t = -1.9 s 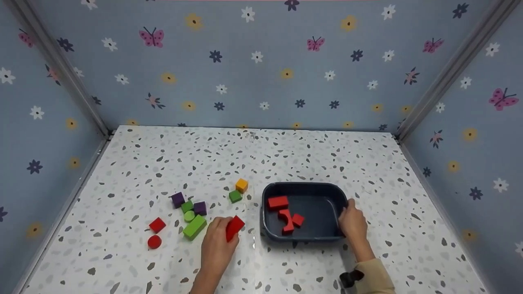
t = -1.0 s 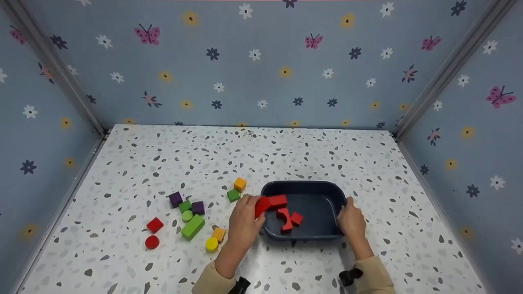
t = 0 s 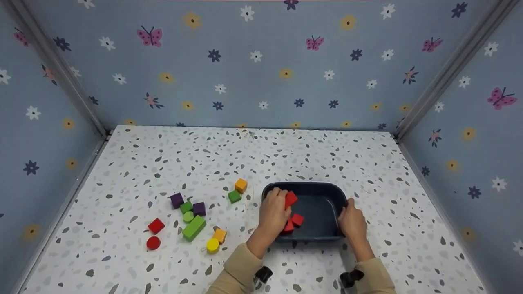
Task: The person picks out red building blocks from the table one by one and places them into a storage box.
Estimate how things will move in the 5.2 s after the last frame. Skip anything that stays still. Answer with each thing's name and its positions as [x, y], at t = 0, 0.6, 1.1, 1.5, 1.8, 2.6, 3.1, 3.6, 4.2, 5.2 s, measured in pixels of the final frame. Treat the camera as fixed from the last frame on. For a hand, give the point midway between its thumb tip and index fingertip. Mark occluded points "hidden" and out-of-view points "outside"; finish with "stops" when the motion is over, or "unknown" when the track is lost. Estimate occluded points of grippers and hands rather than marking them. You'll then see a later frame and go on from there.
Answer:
red rectangular block: [290, 199] [304, 202] [310, 202] hidden hidden hidden hidden [299, 207] stops
left hand: [282, 196] [293, 198] [299, 200] [300, 200] [299, 202] [296, 205] [299, 195] [296, 195] [283, 198] [236, 212]

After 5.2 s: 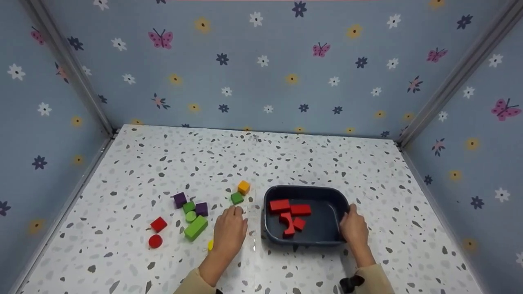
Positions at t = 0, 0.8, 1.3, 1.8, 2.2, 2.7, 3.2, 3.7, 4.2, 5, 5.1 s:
red cylinder block: [155, 241] [155, 241] hidden hidden hidden [159, 238] [162, 238] [175, 233] [196, 226] [241, 220] [247, 219]
left hand: [239, 213] [192, 222] [167, 227] [154, 234] [153, 238] [149, 238] [155, 235] [171, 229] [194, 222] [238, 215] [244, 215]

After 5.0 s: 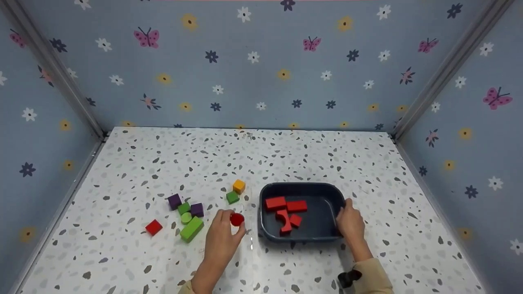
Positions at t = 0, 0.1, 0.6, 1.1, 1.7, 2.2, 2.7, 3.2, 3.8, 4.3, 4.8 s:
red cylinder block: [236, 220] [242, 218] [265, 217] [286, 217] [301, 219] [313, 221] [314, 227] [315, 230] hidden hidden [310, 229]
left hand: [233, 215] [239, 214] [262, 213] [280, 213] [296, 215] [305, 217] [305, 223] [305, 223] [304, 224] [308, 220] [297, 212]

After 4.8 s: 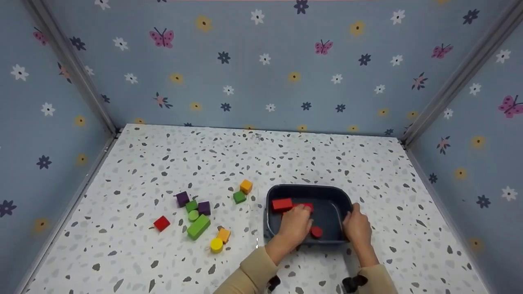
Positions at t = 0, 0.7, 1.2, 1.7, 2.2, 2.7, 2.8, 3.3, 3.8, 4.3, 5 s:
red cube block: [162, 223] [162, 223] [162, 223] [162, 223] [162, 223] [162, 223] [162, 223] [165, 221] [167, 220] [176, 217] [202, 214]
left hand: [304, 214] [274, 213] [238, 211] [206, 209] [180, 210] [165, 213] [164, 213] [159, 216] [160, 218] [172, 212] [199, 207]

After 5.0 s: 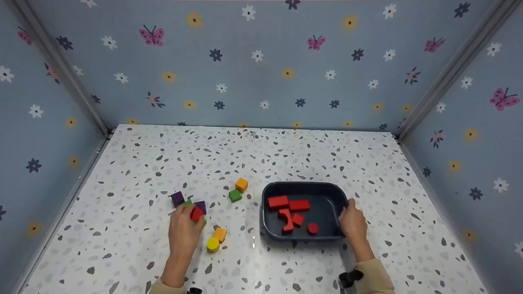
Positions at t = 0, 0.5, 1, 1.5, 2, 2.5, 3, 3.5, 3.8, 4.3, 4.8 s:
red cube block: [196, 214] [219, 211] [243, 207] [269, 205] [297, 211] [314, 215] [324, 221] hidden hidden hidden hidden
left hand: [194, 207] [217, 205] [241, 200] [268, 198] [294, 205] [309, 209] [316, 215] stops

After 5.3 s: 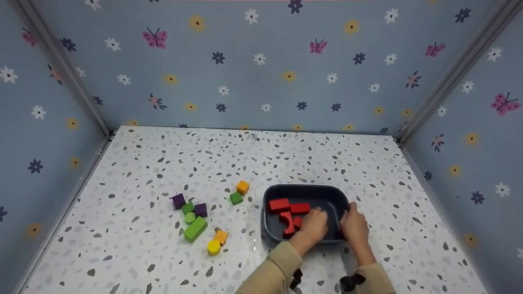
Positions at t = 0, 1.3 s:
left hand: [318, 219] [286, 210]

